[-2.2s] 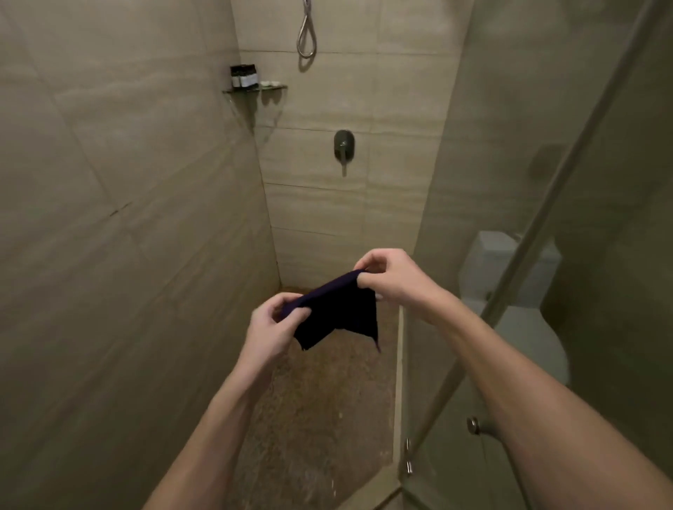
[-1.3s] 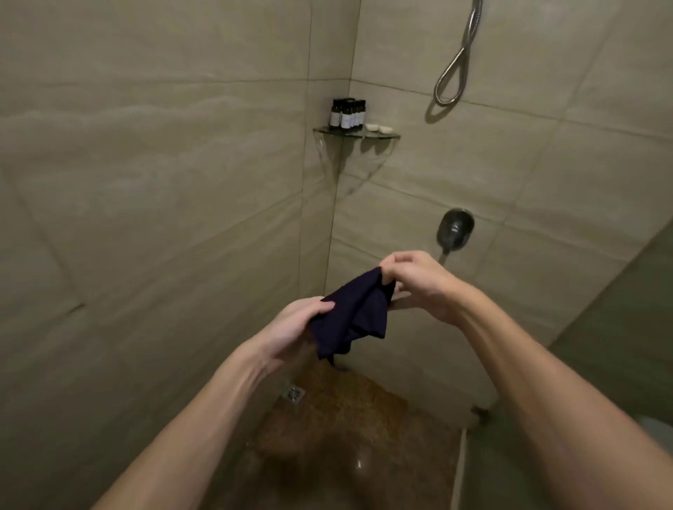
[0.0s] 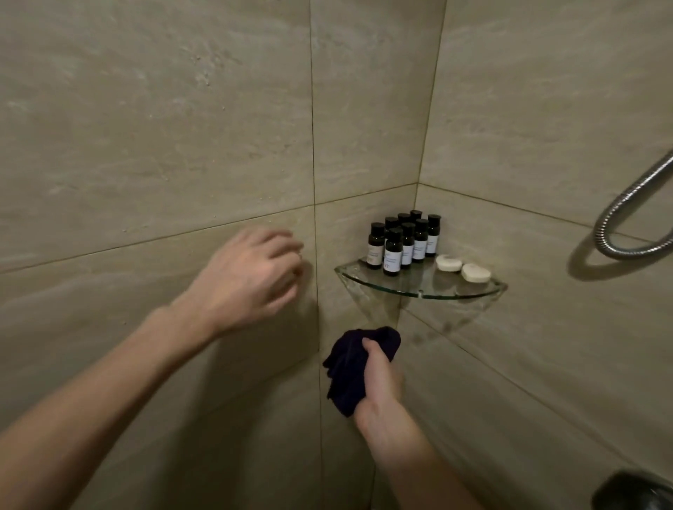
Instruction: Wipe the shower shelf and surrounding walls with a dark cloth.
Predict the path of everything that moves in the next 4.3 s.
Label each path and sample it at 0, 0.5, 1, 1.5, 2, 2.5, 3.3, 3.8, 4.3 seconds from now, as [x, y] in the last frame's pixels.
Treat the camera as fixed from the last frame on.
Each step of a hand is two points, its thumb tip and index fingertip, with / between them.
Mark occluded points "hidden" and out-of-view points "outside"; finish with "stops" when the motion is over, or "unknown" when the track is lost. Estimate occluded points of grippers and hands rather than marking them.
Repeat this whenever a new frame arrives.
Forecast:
dark navy cloth: [352, 364] [312, 301] [270, 174] [171, 392] [330, 324] [236, 307] [263, 384] [386, 344] [252, 454]
left hand: [296, 287]/[294, 272] [220, 230]/[210, 217] [168, 256]/[163, 245] [161, 295]/[189, 256] [210, 428]/[231, 380] [128, 390]/[137, 364] [227, 429]/[233, 409] [310, 383]/[315, 369] [288, 392]/[294, 375]
right hand: [357, 343]/[357, 350] [279, 286]/[321, 281] [232, 193]/[266, 153] [132, 440]/[121, 397] [311, 332]/[343, 312] [203, 335]/[228, 295] [240, 411]/[250, 378] [385, 328]/[381, 329] [245, 431]/[258, 434]

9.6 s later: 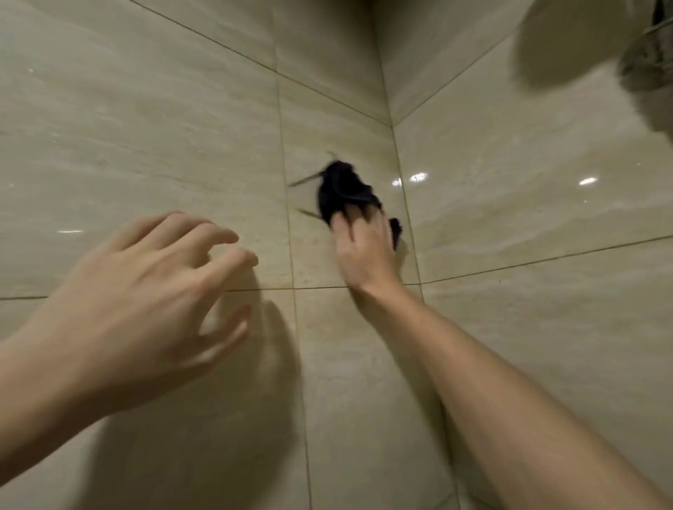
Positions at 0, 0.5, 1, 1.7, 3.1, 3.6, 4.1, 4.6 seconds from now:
dark navy cloth: [349, 197] [383, 368] outside outside outside outside outside [454, 506]
left hand: [248, 312]/[239, 269] [363, 328]/[345, 285] [373, 505]/[374, 474] outside outside outside outside [451, 504]/[443, 502]
right hand: [338, 215]/[338, 212] [352, 363]/[349, 348] outside/[303, 498] outside [426, 492]/outside [436, 482]/outside [430, 452]/[429, 469] [448, 417]/[447, 456]

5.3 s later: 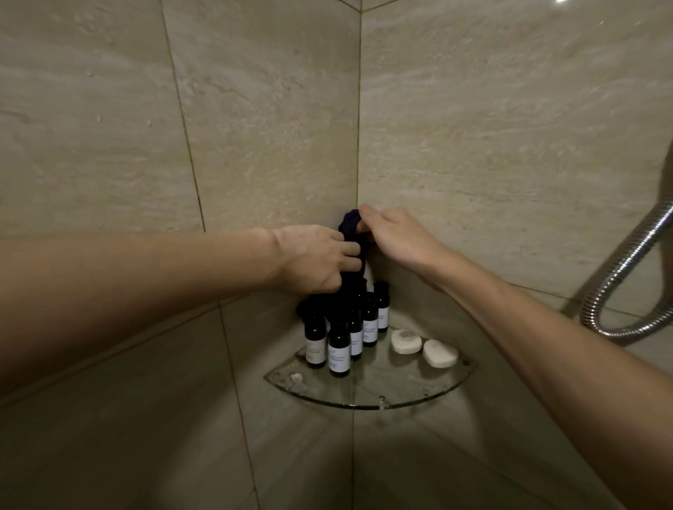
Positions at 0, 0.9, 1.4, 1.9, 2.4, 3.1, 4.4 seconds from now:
dark navy cloth: [345, 268] [329, 217] [368, 223] [411, 285] [408, 279] [400, 279] [403, 276]
left hand: [331, 279]/[328, 279] [318, 200]/[322, 190] [365, 192]/[363, 171] [345, 255]/[359, 245] [343, 296]/[362, 287] [346, 270]/[355, 270] [295, 292]/[294, 292]
right hand: [361, 203]/[351, 239] [341, 175]/[333, 179] [378, 170]/[344, 179] [392, 246]/[394, 242] [385, 269]/[380, 257] [378, 267]/[374, 258] [377, 258]/[372, 252]

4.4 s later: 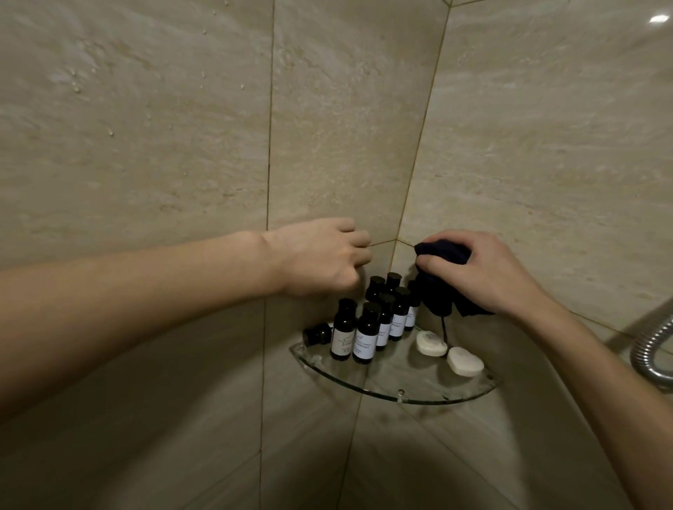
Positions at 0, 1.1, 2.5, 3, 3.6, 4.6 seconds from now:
dark navy cloth: [444, 278] [448, 280] [438, 258] [458, 247] [462, 249] [462, 253]
small dark bottle with beige label: [343, 330] [343, 330] [343, 330] [343, 330] [345, 334] [354, 309]
small dark bottle with beige label: [319, 334] [325, 334] [327, 319] stops
left hand: [333, 274]/[332, 274] [315, 350]/[300, 323] [351, 269]/[365, 273] [373, 297]/[375, 296] [356, 314]/[357, 300] [362, 282]/[370, 279]
right hand: [421, 256]/[416, 249] [424, 254]/[421, 249] [415, 232]/[412, 230] [443, 216]/[443, 215] stops

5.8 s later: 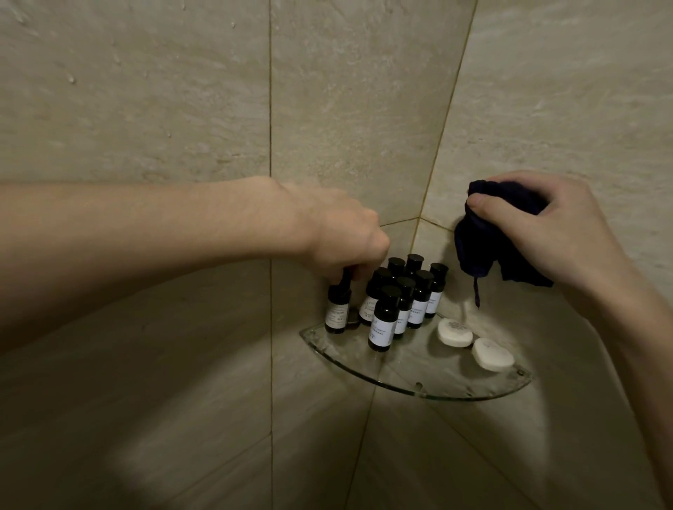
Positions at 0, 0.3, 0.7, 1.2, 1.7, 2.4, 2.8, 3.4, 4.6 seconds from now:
dark navy cloth: [496, 236] [497, 235] [497, 235] [499, 236] [523, 235] [590, 144] [634, 296] outside [474, 394]
small dark bottle with beige label: [338, 304] [347, 305] [355, 307] stops
left hand: [349, 276]/[363, 275] [356, 269]/[368, 270] [362, 276]/[379, 272] [379, 271]/[392, 262] [489, 184]/[466, 198] [543, 59]/[496, 90] [555, 52]/outside [550, 39]/outside [301, 395]/[314, 379]
right hand: [473, 195]/[472, 195] [473, 195]/[471, 195] [473, 196]/[472, 199] [472, 198]/[472, 201] [516, 180]/[515, 170] [526, 189]/[534, 133] [605, 325]/[593, 304] outside [506, 408]/[491, 363]

